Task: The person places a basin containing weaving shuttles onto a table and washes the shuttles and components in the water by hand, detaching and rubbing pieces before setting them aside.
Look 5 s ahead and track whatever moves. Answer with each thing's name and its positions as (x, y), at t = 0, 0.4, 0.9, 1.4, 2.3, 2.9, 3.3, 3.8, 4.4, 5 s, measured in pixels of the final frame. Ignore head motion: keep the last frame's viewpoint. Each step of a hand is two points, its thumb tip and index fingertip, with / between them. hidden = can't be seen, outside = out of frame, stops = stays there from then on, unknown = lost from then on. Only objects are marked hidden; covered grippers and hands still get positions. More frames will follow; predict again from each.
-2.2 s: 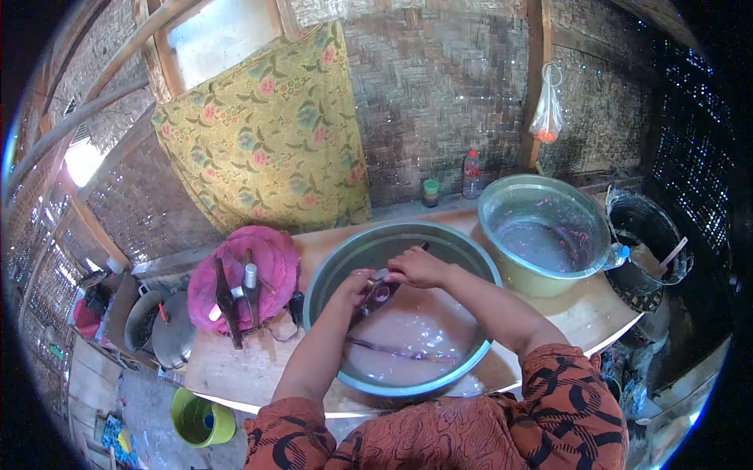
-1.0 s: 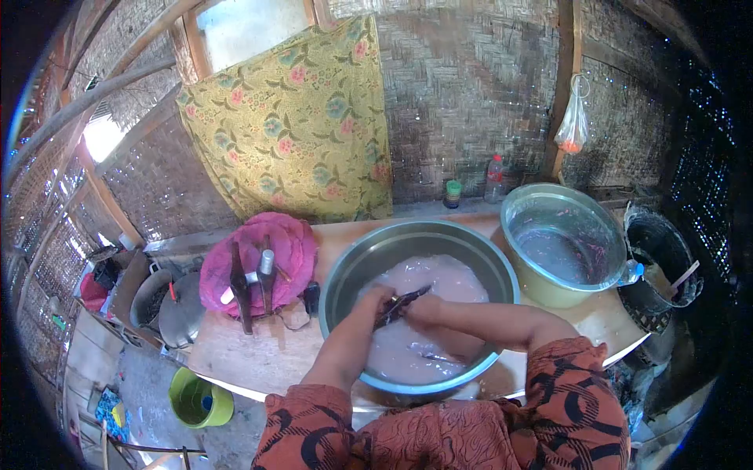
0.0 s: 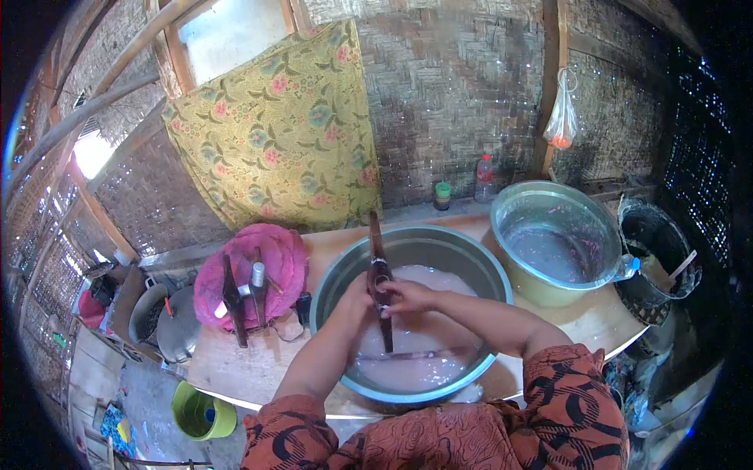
dark wooden shuttle with brass tube: (380, 280) (373, 277) (372, 275) (372, 276) (370, 274) (383, 296) (390, 305) (395, 291) (393, 289) (382, 301)
left hand: (376, 268)/(384, 270) (373, 265)/(382, 271) (373, 261)/(384, 272) (369, 261)/(379, 268) (374, 260)/(380, 265) (375, 278)/(385, 282) (393, 284)/(401, 290) (398, 273)/(403, 281) (398, 270)/(402, 279) (380, 288)/(389, 291)
right hand: (383, 309)/(377, 291) (381, 303)/(369, 285) (382, 304)/(369, 286) (381, 303)/(369, 285) (376, 301)/(372, 283) (416, 273)/(415, 279) (394, 273)/(396, 276) (392, 269)/(386, 257) (393, 270)/(390, 258) (414, 264)/(413, 268)

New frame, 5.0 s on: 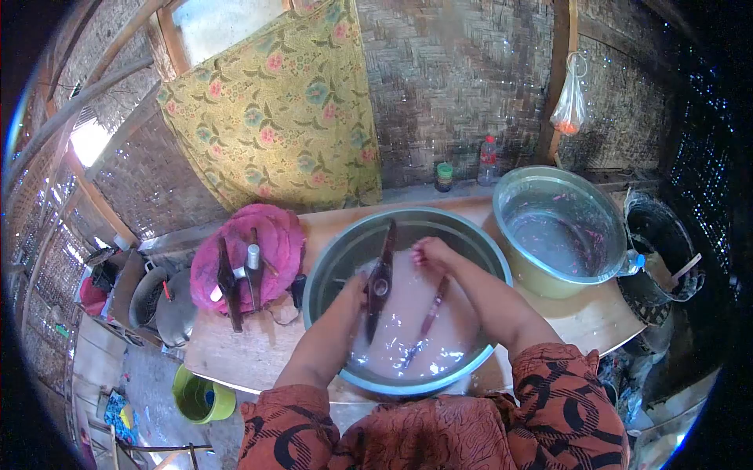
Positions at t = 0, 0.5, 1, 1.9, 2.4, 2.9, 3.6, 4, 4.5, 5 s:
dark wooden shuttle with brass tube: (379, 284) (396, 290) (393, 281) (375, 293) (381, 283) (374, 257) (387, 282) (384, 301) (389, 264) (398, 273)
left hand: (377, 272)/(386, 275) (396, 270)/(406, 274) (401, 262)/(410, 266) (376, 275)/(379, 283) (374, 262)/(375, 269) (363, 239)/(372, 240) (371, 257)/(373, 264) (381, 275)/(384, 286) (375, 246)/(362, 236) (393, 265)/(385, 249)
right hand: (412, 247)/(411, 252) (375, 263)/(383, 264) (382, 254)/(396, 261) (390, 297)/(387, 292) (394, 287)/(383, 270) (384, 276)/(384, 267) (426, 268)/(425, 273) (399, 303)/(397, 302) (415, 260)/(415, 266) (430, 231)/(423, 234)

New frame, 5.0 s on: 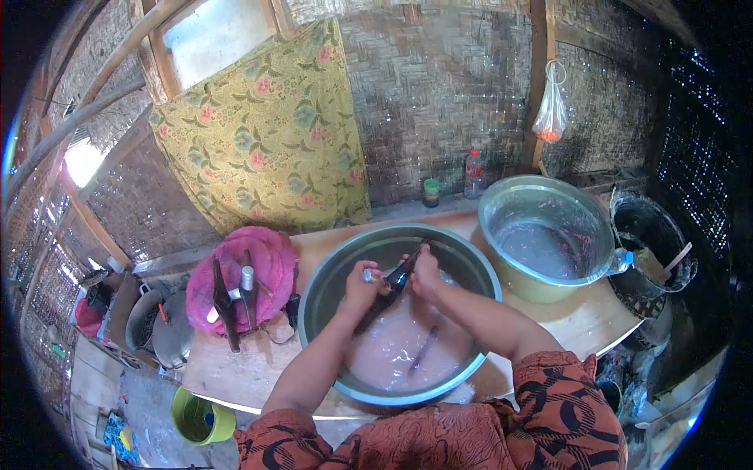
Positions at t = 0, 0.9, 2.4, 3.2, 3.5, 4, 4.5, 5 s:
dark wooden shuttle with brass tube: (389, 288) (395, 268) (374, 235) (377, 254) (381, 287) (392, 303) (392, 294) (269, 234)
left hand: (383, 281)/(375, 266) (402, 278)/(390, 270) (369, 267)/(371, 274) (378, 258)/(370, 240) (375, 286)/(376, 276) (388, 312)/(383, 303) (389, 303)/(383, 296) (272, 235)/(264, 233)
right hand: (418, 246)/(412, 250) (404, 227)/(397, 241) (386, 242)/(389, 231) (386, 243)/(385, 240) (410, 277)/(410, 279) (419, 297)/(421, 298) (411, 292)/(413, 296) (408, 289)/(410, 290)

